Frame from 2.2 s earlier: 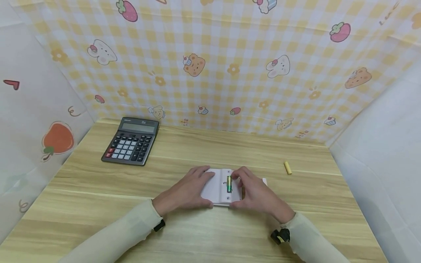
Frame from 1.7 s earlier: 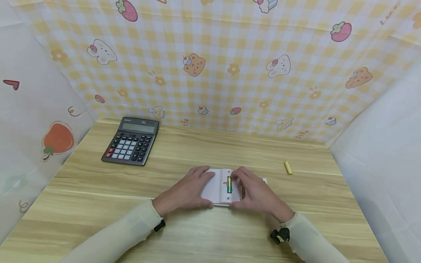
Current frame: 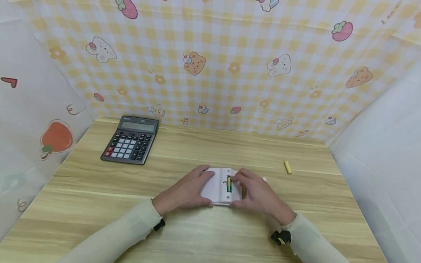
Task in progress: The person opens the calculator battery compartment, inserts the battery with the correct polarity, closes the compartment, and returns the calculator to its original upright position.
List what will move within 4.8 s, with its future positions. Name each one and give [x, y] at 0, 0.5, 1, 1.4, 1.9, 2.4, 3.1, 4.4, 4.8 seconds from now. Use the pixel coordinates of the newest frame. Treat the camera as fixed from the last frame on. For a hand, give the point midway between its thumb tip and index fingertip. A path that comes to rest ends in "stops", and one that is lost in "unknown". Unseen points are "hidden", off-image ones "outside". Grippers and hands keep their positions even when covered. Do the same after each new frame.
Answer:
small pale pink battery cover: [264, 179] [264, 179] [264, 179] [265, 185] [260, 183] [248, 181] [232, 183] [229, 184] [229, 185]
right hand: [228, 194] [232, 188] [256, 181] [261, 187] [256, 186] [244, 184] [229, 186] [226, 188] [226, 189]

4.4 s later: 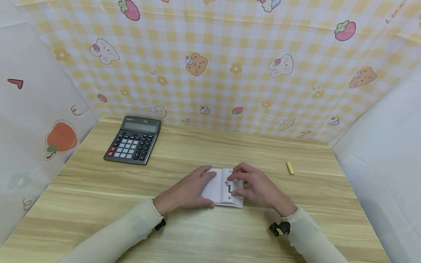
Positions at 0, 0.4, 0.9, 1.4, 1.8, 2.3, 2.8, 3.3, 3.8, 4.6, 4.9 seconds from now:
pale pink calculator: [222, 187] [222, 187] [222, 187] [222, 187] [222, 187] [222, 187] [222, 187] [222, 187] [222, 187] [223, 181] [227, 176]
small pale pink battery cover: [231, 185] [230, 186] [230, 185] [230, 184] [230, 184] [230, 184] [230, 184] [230, 184] [230, 184] [230, 176] [232, 171]
right hand: [227, 189] [228, 190] [229, 190] [229, 189] [229, 190] [229, 189] [232, 186] [233, 181] [234, 181] [237, 176] [239, 175]

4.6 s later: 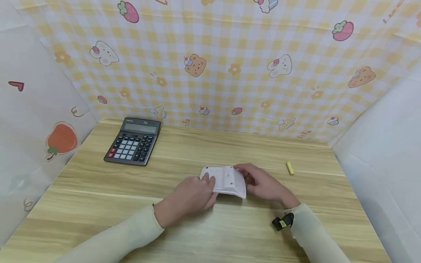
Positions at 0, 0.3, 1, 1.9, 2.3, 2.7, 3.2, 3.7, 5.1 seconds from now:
pale pink calculator: [223, 181] [227, 176] [226, 171] [229, 181] stops
left hand: [212, 188] [212, 183] [207, 167] [209, 189] [209, 195] [208, 196] [208, 196] [209, 197] [210, 189]
right hand: [237, 176] [239, 175] [243, 175] [245, 168] [244, 166] [243, 166] [243, 168] [243, 170] [241, 190]

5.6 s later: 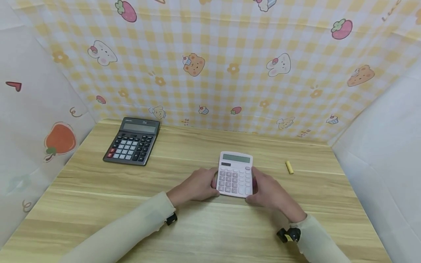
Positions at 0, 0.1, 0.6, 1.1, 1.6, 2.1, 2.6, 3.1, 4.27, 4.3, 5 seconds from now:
pale pink calculator: [235, 175] [236, 173] [241, 167] [246, 160] [248, 157] stops
left hand: [216, 186] [218, 184] [224, 176] [228, 170] [230, 166] [228, 164] [227, 165] [227, 165] [217, 176] [216, 177] [182, 162]
right hand: [244, 186] [246, 184] [252, 180] [256, 173] [258, 170] [256, 168] [256, 165] [253, 165] [256, 168] [256, 168] [229, 171]

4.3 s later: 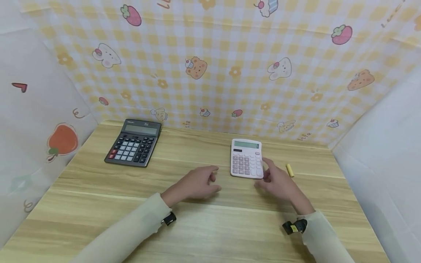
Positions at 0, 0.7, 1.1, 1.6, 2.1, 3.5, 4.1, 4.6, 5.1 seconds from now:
large black calculator: [134, 142] [134, 142] [134, 142] [134, 142] [135, 143] [144, 145] [155, 153] [168, 163] [183, 175]
left hand: [217, 179] [183, 164] [144, 146] [117, 141] [115, 139] [128, 143] [139, 149] [150, 159] [167, 172]
right hand: [257, 171] [230, 173] [208, 168] [186, 163] [162, 165] [157, 163] [176, 166] [190, 170] [203, 182]

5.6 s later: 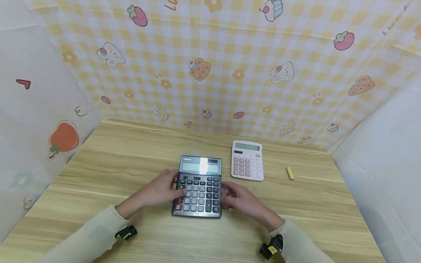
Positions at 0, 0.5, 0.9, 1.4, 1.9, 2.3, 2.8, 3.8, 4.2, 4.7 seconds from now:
large black calculator: [198, 186] [210, 193] [216, 196] [216, 198] [216, 199] [217, 199] [216, 198] [219, 194] [218, 188] [217, 191]
left hand: [181, 184] [192, 190] [197, 194] [196, 198] [195, 211] [193, 215] [191, 215] [193, 208] [192, 205] [197, 207]
right hand: [220, 192] [231, 199] [237, 203] [239, 200] [235, 172] [230, 171] [228, 172] [239, 168] [244, 167] [244, 172]

